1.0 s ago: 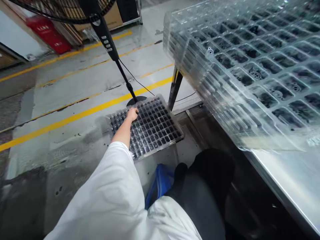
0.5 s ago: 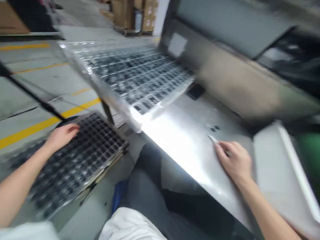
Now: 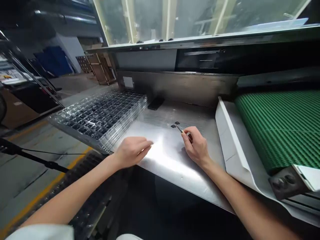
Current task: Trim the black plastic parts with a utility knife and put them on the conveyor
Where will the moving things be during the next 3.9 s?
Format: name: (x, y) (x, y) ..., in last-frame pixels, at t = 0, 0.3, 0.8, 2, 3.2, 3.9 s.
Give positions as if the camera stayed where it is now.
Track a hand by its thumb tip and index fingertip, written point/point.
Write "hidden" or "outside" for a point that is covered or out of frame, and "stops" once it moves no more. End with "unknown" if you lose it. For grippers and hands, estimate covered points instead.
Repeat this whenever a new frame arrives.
utility knife: (183, 132) (196, 129) (194, 127) (188, 131) stops
small black plastic part: (177, 123) (180, 122) (185, 120) (183, 126) (182, 126) (180, 125)
left hand: (149, 147)/(153, 146) (179, 122)/(180, 120) (187, 119)/(190, 118) (184, 124)/(186, 122) stops
right hand: (184, 134)/(184, 135) (195, 130)/(194, 131) (194, 128)/(191, 127) (188, 130)/(185, 132) (187, 131)/(186, 136) (190, 130)/(187, 135)

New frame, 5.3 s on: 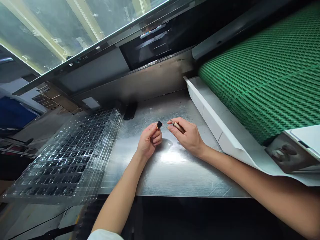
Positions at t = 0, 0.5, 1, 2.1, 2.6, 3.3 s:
utility knife: (177, 126) (174, 128) (174, 129) (174, 129) (166, 129) (167, 129)
small black plastic part: (159, 125) (159, 132) (158, 140) hidden (155, 138) (153, 138)
left hand: (160, 125)/(160, 128) (164, 127)/(165, 132) (165, 128)/(169, 125) (165, 128)/(166, 125) (160, 126)/(160, 123) (159, 126)/(160, 123)
right hand: (169, 126)/(169, 125) (165, 132)/(168, 130) (167, 129)/(167, 129) (167, 129)/(169, 132) (166, 129)/(177, 137) (166, 129)/(178, 137)

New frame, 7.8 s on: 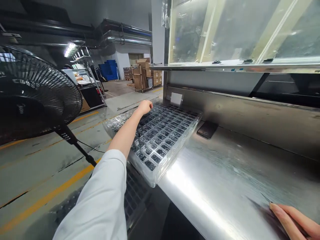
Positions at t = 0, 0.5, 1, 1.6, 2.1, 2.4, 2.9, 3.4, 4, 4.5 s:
utility knife: hidden (272, 204) (270, 200) outside outside outside outside outside outside outside
left hand: (149, 110)/(152, 107) (152, 107)/(154, 105) (201, 100)/(203, 96) outside/(315, 203) outside/(303, 199) outside/(305, 200) outside/(300, 192) (310, 180)/(290, 181) (309, 186)/(290, 185) outside/(316, 193)

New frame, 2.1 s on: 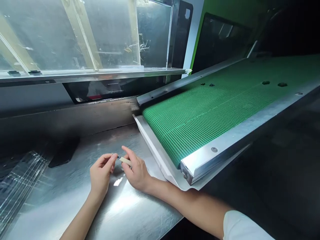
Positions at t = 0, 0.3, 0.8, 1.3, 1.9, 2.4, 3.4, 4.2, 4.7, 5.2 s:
left hand: (118, 154)/(116, 159) (117, 155)/(115, 160) (113, 153)/(112, 158) (105, 150)/(108, 154) (107, 153)/(106, 158) (105, 152)/(114, 153) (113, 155)/(111, 159) (105, 153)/(105, 156) (116, 156)/(122, 154) (118, 158)/(120, 159)
right hand: (125, 164)/(122, 148) (124, 166)/(120, 150) (122, 165)/(119, 152) (123, 165)/(120, 152) (122, 166)/(119, 153) (122, 163)/(120, 150) (120, 165)/(118, 153) (120, 165)/(118, 154) (119, 162)/(123, 149) (116, 167)/(117, 153)

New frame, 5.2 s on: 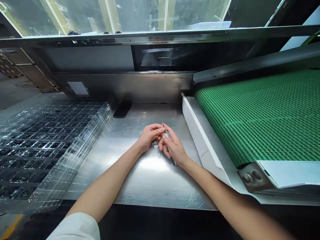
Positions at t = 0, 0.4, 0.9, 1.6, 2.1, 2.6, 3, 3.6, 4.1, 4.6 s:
utility knife: (168, 139) (166, 139) (161, 133) (161, 131) (163, 133) (161, 132) stops
left hand: (167, 129)/(165, 131) (165, 128)/(163, 130) (157, 121)/(157, 123) (159, 122)/(158, 125) (162, 125)/(157, 129) (162, 121)/(156, 130) (160, 118)/(154, 130) (159, 119)/(156, 128) (157, 118)/(156, 128) (145, 112)/(150, 122)
right hand: (163, 135)/(162, 125) (162, 135)/(160, 126) (161, 136)/(156, 130) (162, 135)/(157, 136) stops

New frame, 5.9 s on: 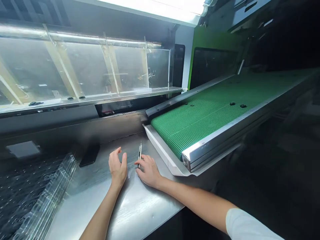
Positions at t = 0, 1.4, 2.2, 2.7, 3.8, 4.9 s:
utility knife: (139, 155) (139, 169) stops
small black plastic part: (192, 105) (186, 101) hidden hidden hidden hidden
small black plastic part: (233, 104) hidden hidden hidden (229, 103) (151, 211)
left hand: (124, 154)/(122, 149) (130, 155)/(131, 151) (123, 149)/(136, 152) (120, 147)/(123, 160) (139, 157)/(139, 163) (135, 163)/(138, 171)
right hand: (137, 170)/(134, 165) (187, 103)/(184, 104) (139, 140)/(141, 144) (149, 133)/(147, 134) (227, 107)/(224, 107) (156, 203)/(149, 210)

